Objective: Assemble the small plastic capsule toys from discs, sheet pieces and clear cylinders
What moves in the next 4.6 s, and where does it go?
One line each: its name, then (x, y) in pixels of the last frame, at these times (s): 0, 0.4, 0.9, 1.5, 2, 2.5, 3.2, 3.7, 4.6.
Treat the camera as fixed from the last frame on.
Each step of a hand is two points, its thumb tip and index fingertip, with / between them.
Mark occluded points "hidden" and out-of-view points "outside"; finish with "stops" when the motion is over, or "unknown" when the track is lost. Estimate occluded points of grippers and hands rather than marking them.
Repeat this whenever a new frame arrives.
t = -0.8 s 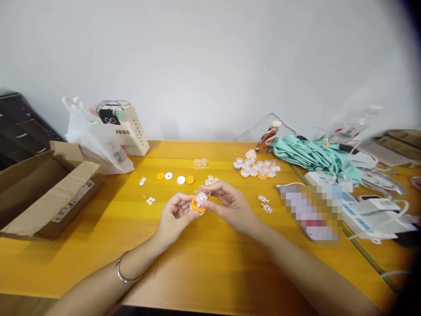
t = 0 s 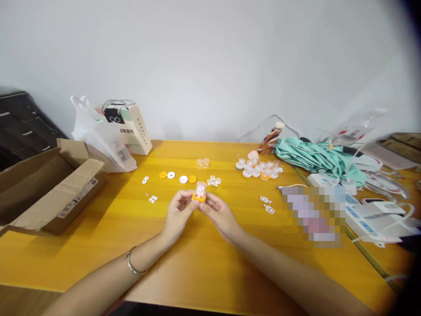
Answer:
assembled capsule toy with orange base: (200, 194) (204, 200) (202, 204) (202, 206) (203, 206) (203, 207) (202, 208) (205, 209) (205, 205)
left hand: (197, 200)/(194, 197) (201, 204)/(195, 192) (201, 202)/(202, 193) (201, 203)/(198, 192) (202, 203)/(205, 200) (200, 201)/(207, 199) (202, 207)/(208, 200) (205, 215)/(212, 211) (207, 214)/(208, 206)
right hand: (200, 204)/(198, 192) (203, 208)/(203, 201) (202, 211)/(201, 204) (203, 212)/(201, 206) (206, 209)/(202, 207) (207, 206)/(200, 207) (206, 213)/(201, 208) (209, 215)/(201, 206) (208, 212)/(214, 208)

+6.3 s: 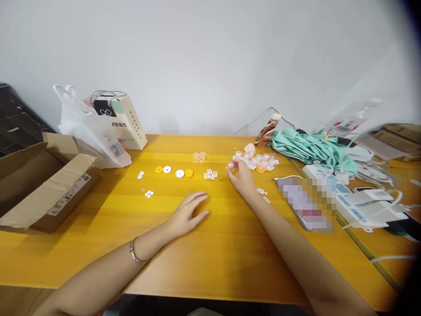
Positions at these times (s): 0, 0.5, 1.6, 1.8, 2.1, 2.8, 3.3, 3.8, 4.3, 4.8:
small white wheel piece: (139, 176) (139, 176) (139, 176) (139, 176) (139, 176) (201, 203) (203, 206) (203, 206) hidden hidden
orange plastic disc: (159, 169) (159, 169) (159, 169) (159, 169) (159, 169) (159, 169) (159, 169) (159, 169) (204, 206) (200, 201)
left hand: (206, 213)/(210, 196) (206, 215)/(212, 206) (198, 202)/(205, 196) (167, 171)/(170, 167) (142, 175)/(135, 173) (200, 203)/(200, 203) (180, 181)/(182, 176) (161, 171)/(160, 166) (207, 213)/(209, 203) (202, 209)/(205, 193)
right hand: (228, 168)/(230, 161) (234, 164)/(233, 158) (213, 182)/(209, 175) (202, 220)/(194, 218) (203, 218)/(195, 213) (212, 199)/(208, 197) (205, 214)/(203, 203) (206, 210)/(203, 205) (204, 219)/(205, 194) (204, 215)/(203, 197)

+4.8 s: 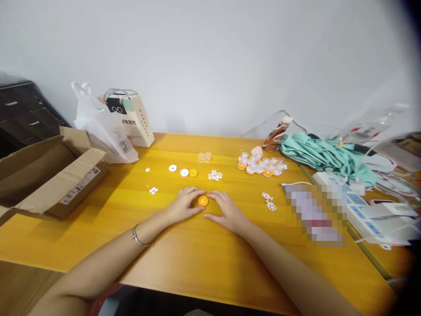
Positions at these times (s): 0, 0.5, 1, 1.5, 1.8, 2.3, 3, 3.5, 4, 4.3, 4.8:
left hand: (205, 209)/(208, 194) (146, 177)/(145, 178) (148, 186)/(146, 185) (150, 186)/(147, 186) (147, 186)/(146, 186) (199, 195)/(202, 194) (201, 201)/(207, 200) stops
right hand: (206, 215)/(206, 197) (208, 215)/(206, 198) (208, 213)/(207, 199) (208, 213)/(207, 196) (209, 212)/(207, 196) (205, 204)/(203, 196) (204, 204)/(203, 197) (206, 204)/(203, 196) (207, 201)/(203, 195) stops

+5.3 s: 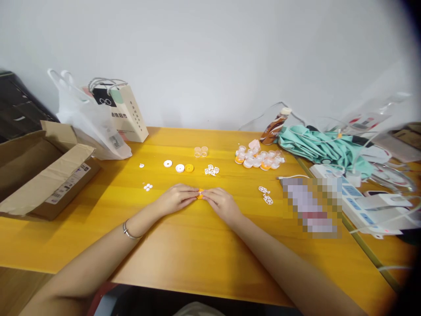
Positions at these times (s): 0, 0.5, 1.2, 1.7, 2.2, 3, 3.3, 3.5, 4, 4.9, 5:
orange plastic disc: (201, 194) (200, 193) (202, 193) (202, 193) (202, 193) (200, 196) (202, 198) (201, 198) (201, 201) (199, 205) (199, 205)
tiny white gear: (145, 187) (145, 187) (145, 187) (145, 187) hidden hidden hidden hidden (199, 200) (197, 204) (197, 204)
left hand: (195, 200)/(201, 196) (194, 200)/(201, 196) (196, 201)/(202, 197) (145, 182)/(146, 184) (151, 186)/(150, 187) (187, 193)/(189, 194) (195, 200)/(198, 200) (194, 200)/(199, 200) (191, 198)/(196, 197) (158, 186)/(158, 187) (159, 187)/(158, 187)
right hand: (205, 197)/(199, 195) (205, 197)/(199, 196) (202, 199)/(201, 198) (203, 198)/(203, 193) (203, 198)/(202, 193) (202, 201)/(200, 189) (201, 203)/(200, 191) (202, 203)/(200, 191) (202, 206)/(201, 195) (201, 212)/(200, 197) (201, 212)/(200, 197)

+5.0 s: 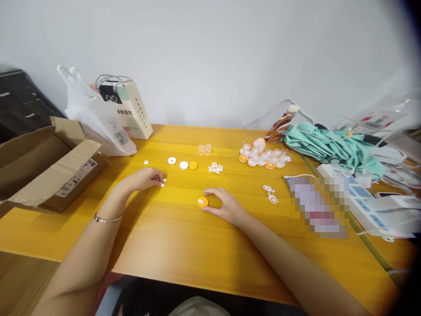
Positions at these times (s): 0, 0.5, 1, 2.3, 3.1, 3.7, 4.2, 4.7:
left hand: (163, 183)/(163, 184) (167, 180)/(166, 181) (167, 179)/(170, 180) (203, 208)/(205, 198) (202, 209)/(205, 197) (203, 209)/(204, 198) (204, 207)/(207, 196) (203, 202)/(208, 192)
right hand: (205, 209)/(204, 194) (205, 205)/(205, 194) (210, 196)/(210, 189) (209, 203)/(205, 203) (214, 200)/(206, 201) (215, 203)/(205, 204) (206, 207)/(205, 198) (210, 196)/(209, 187)

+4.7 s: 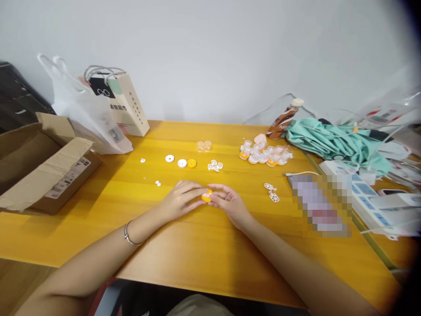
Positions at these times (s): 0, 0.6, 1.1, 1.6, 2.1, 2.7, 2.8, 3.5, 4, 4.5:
large white plastic disc: (182, 163) (182, 163) (182, 163) (182, 163) (182, 163) (188, 165) (196, 180) (199, 191) (202, 195) (202, 199)
left hand: (202, 202)/(208, 191) (202, 200)/(202, 199) (201, 202)/(203, 200) (203, 198)/(202, 194) (192, 179)/(192, 176) (190, 168)/(192, 163) (194, 177)/(199, 172) (199, 196)/(204, 183) (200, 202)/(206, 187) (203, 209)/(207, 193)
right hand: (210, 196)/(209, 187) (206, 199)/(207, 190) (207, 199)/(206, 195) (207, 198)/(206, 194) (206, 201)/(206, 189) (209, 198)/(209, 186) (209, 198)/(210, 186) (207, 204)/(209, 191) (207, 205)/(207, 191) (205, 210)/(205, 190)

